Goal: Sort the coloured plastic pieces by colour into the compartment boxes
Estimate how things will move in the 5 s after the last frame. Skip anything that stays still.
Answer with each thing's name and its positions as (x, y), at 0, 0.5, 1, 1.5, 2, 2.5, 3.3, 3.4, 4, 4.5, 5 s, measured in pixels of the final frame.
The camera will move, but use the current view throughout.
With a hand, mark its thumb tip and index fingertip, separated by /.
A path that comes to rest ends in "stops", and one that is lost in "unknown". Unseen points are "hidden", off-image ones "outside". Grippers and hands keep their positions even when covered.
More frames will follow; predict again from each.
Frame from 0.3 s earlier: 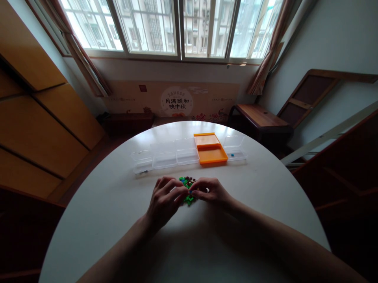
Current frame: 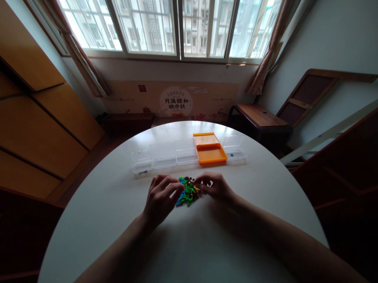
small blue plastic piece: (194, 183) (239, 150) hidden hidden hidden hidden hidden hidden hidden hidden hidden
small blue plastic piece: hidden hidden hidden hidden hidden hidden (191, 192) (191, 192) (230, 153) hidden hidden
left hand: (183, 188)/(183, 190) (181, 187)/(181, 189) (177, 183)/(179, 183) (175, 187)/(177, 186) (176, 186)/(178, 187) (178, 186)/(179, 188) (188, 193)/(191, 195) (187, 193)/(190, 194) (170, 180)/(173, 179) (169, 183)/(175, 180) (172, 182)/(174, 183)
right hand: (197, 184)/(195, 184) (239, 149)/(239, 148) (238, 150)/(238, 148) (231, 154)/(228, 152) (218, 163)/(215, 164) (207, 174)/(204, 175) (191, 193)/(191, 195) (192, 193)/(191, 195) (230, 154)/(229, 154) (234, 152)/(233, 151) (223, 158)/(221, 157)

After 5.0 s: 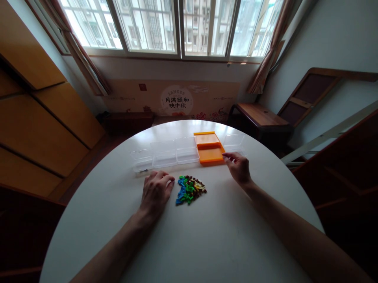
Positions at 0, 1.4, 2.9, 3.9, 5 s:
small blue plastic piece: hidden hidden hidden (193, 190) (236, 151)
left hand: (173, 180)/(174, 181) (185, 187)/(185, 188) (176, 184)/(180, 183) (190, 191)/(191, 192) (176, 185)/(181, 183)
right hand: (225, 157)/(222, 156) (212, 167)/(209, 166) (223, 159)/(220, 159) (196, 191)/(194, 194) (237, 153)/(236, 151)

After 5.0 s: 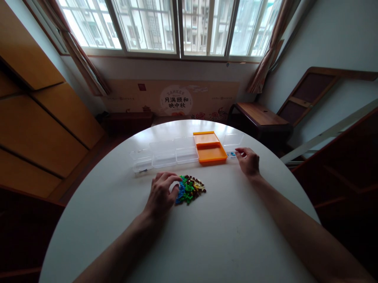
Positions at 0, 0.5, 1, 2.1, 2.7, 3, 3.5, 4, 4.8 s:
small blue plastic piece: hidden hidden hidden (194, 188) (232, 151) (234, 153) hidden hidden hidden
left hand: (176, 184)/(181, 182) (168, 187)/(177, 183) (178, 186)/(180, 187) (189, 192)/(191, 195) (186, 188)/(187, 191) (184, 187)/(186, 188) (177, 185)/(181, 183) (179, 182)/(181, 184) (188, 192)/(192, 193)
right hand: (237, 152)/(235, 150) (223, 159)/(220, 160) (217, 165)/(214, 167) (195, 190)/(195, 192) (232, 151)/(231, 152) (237, 150)/(235, 149) (230, 154)/(227, 153) (213, 166)/(210, 167) (194, 194)/(192, 194)

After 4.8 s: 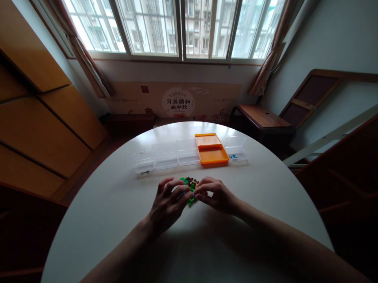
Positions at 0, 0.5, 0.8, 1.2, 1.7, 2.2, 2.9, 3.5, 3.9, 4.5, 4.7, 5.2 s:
small blue plastic piece: (194, 194) (201, 181) (227, 155) (239, 150) hidden hidden hidden hidden hidden hidden hidden hidden
small blue plastic piece: hidden hidden hidden hidden hidden hidden hidden (194, 197) (194, 198) (197, 187) (213, 165) (239, 152)
left hand: (189, 195)/(193, 196) (187, 190)/(189, 189) (185, 187)/(186, 186) (184, 187)/(184, 185) (177, 186)/(182, 183) (179, 186)/(182, 186) (183, 188)/(184, 189) (190, 200)/(195, 202) (190, 200)/(195, 202) (193, 202)/(193, 196) (195, 208)/(193, 192) (194, 205)/(193, 193)
right hand: (196, 197)/(194, 197) (204, 182)/(203, 182) (228, 157)/(227, 156) (242, 150)/(241, 148) (236, 154)/(233, 151) (225, 161)/(221, 161) (206, 186)/(204, 187) (196, 197)/(197, 199) (197, 198)/(196, 201) (199, 189)/(198, 190) (218, 166)/(216, 167) (240, 152)/(239, 152)

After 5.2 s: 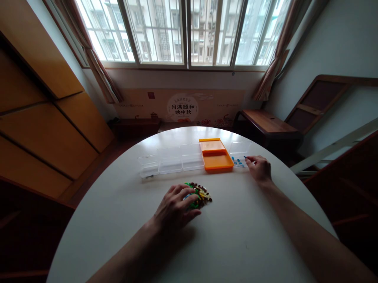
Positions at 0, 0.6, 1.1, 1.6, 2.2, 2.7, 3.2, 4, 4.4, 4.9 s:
small blue plastic piece: hidden hidden hidden hidden (201, 197) (235, 159) hidden hidden hidden hidden
left hand: (200, 212)/(198, 199) (192, 202)/(195, 196) (183, 194)/(191, 186) (183, 193)/(188, 193) (198, 198)/(198, 201) (191, 192)/(191, 192) (186, 190)/(188, 190) (185, 195)/(190, 195) (186, 194)/(189, 193) (196, 199)/(199, 199)
right hand: (246, 158)/(245, 158) (251, 158)/(249, 157) (246, 161)/(242, 160) (226, 172)/(223, 174) (203, 200)/(202, 202) (238, 161)/(237, 162) (250, 157)/(249, 157) (213, 188)/(210, 189) (209, 196)/(206, 196) (204, 201)/(203, 202)

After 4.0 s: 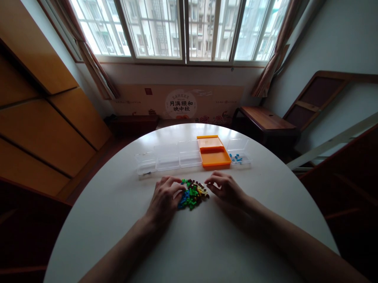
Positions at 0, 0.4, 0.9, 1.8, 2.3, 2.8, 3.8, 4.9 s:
small green plastic piece: hidden hidden (197, 194) (216, 157) stops
small green plastic piece: hidden hidden hidden hidden (183, 180) (183, 180) (190, 184) (214, 160)
left hand: (181, 191)/(186, 191) (182, 190)/(185, 190) (192, 195)/(195, 195) (182, 188)/(190, 183) (181, 188)/(188, 185) (183, 189)/(188, 189) (189, 187)/(191, 188) (180, 186)/(185, 180)
right hand: (209, 184)/(206, 186) (205, 193)/(202, 193) (199, 197)/(198, 199) (222, 152)/(220, 151) (211, 164)/(209, 164) (202, 177)/(200, 178) (192, 190)/(191, 192) (216, 162)/(213, 161)

